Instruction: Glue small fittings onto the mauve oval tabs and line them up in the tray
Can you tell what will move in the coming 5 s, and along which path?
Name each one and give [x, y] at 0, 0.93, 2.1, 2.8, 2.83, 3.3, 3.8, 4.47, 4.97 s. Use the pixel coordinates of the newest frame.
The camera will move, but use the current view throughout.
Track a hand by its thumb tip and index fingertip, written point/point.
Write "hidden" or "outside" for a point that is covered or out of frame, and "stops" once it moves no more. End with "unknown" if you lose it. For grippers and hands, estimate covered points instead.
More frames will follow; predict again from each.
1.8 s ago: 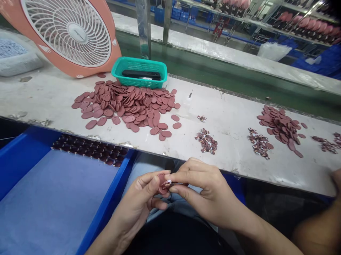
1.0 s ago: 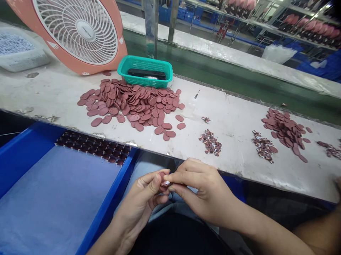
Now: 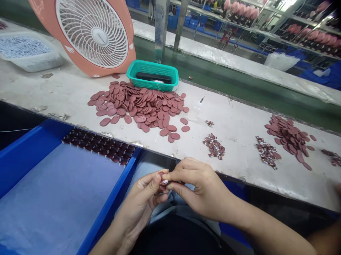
clear plastic glue bottle: [196, 112] [196, 112] [196, 112] [196, 112] [196, 112] [196, 112] [195, 114] [195, 138] [190, 156]
mauve oval tab: [163, 180] [156, 176] [104, 157] [55, 152] [55, 152] [59, 148] [61, 147] [64, 145] [64, 145]
small brown and white fitting: [166, 183] [160, 177] [90, 163] [48, 152] [48, 152] [54, 148] [56, 147] [60, 145] [60, 145]
mauve oval tab: [105, 122] [105, 122] [105, 122] [105, 122] [105, 122] [105, 122] [105, 122] [147, 160] [172, 176]
left hand: [162, 177]/[166, 174] [151, 168]/[163, 167] [101, 159]/[97, 165] [54, 152]/[50, 153] [55, 152]/[51, 152] [61, 149]/[55, 149] [71, 135]/[63, 132] [141, 156]/[139, 153] [170, 186]/[169, 171]
right hand: [170, 183]/[162, 184] [165, 181]/[158, 175] [234, 77]/[235, 78] unknown

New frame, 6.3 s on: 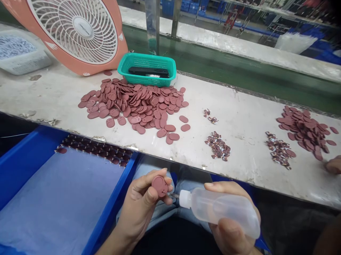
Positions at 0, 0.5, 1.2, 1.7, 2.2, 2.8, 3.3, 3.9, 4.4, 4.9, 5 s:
clear plastic glue bottle: [221, 209] [222, 208] [221, 205] [219, 176] [190, 142] stops
mauve oval tab: [159, 186] [160, 187] [159, 188] [151, 181] [136, 177] [155, 178] [172, 181] [174, 192] [173, 192] [170, 190] [169, 190]
small brown and white fitting: hidden hidden hidden hidden hidden [215, 170] [232, 163] [183, 193] [178, 197] [173, 200] [172, 199]
left hand: [155, 190]/[163, 173] [155, 189]/[164, 173] [156, 191]/[164, 174] [149, 181]/[152, 168] [139, 178]/[138, 165] [157, 174]/[157, 166] [175, 176]/[176, 169] [174, 185]/[178, 197] [173, 188]/[179, 192] [173, 187]/[176, 186] [172, 187]/[176, 185]
right hand: [232, 218]/[215, 187] [228, 218]/[215, 185] [228, 212]/[219, 183] [243, 173]/[208, 161] [186, 148]/[201, 131] [219, 172]/[216, 165] [234, 169]/[231, 161] [187, 198]/[183, 192] [183, 202]/[177, 198] [178, 203]/[172, 202] [177, 202]/[171, 201]

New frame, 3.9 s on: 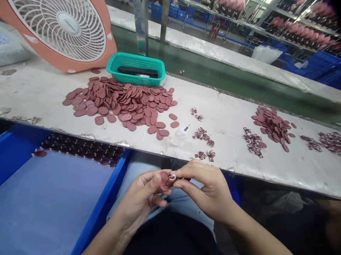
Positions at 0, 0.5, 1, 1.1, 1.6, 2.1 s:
mauve oval tab: [165, 181] [163, 182] [160, 181] [159, 181] [155, 187] [158, 182]
small brown and white fitting: [172, 178] [167, 181] [163, 184] [162, 184] [152, 196] [160, 178]
left hand: [164, 173]/[167, 185] [162, 175]/[169, 181] [162, 175]/[166, 176] [162, 176]/[166, 176] [161, 176]/[159, 184] [161, 175]/[162, 179]
right hand: [176, 182]/[172, 177] [172, 185]/[166, 182] [167, 186]/[162, 186] [166, 186]/[161, 185] [159, 198]/[153, 197] [163, 182]/[159, 180]

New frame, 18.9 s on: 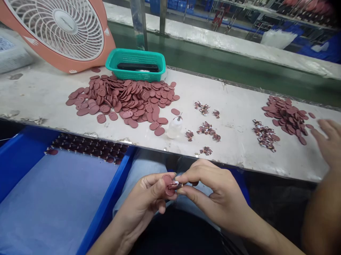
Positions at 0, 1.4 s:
mauve oval tab: [168, 185] [154, 183]
small brown and white fitting: [175, 185] [157, 188]
left hand: [169, 175]/[176, 179] [157, 179]/[161, 178]
right hand: [181, 189]/[178, 185] [164, 187]/[158, 191]

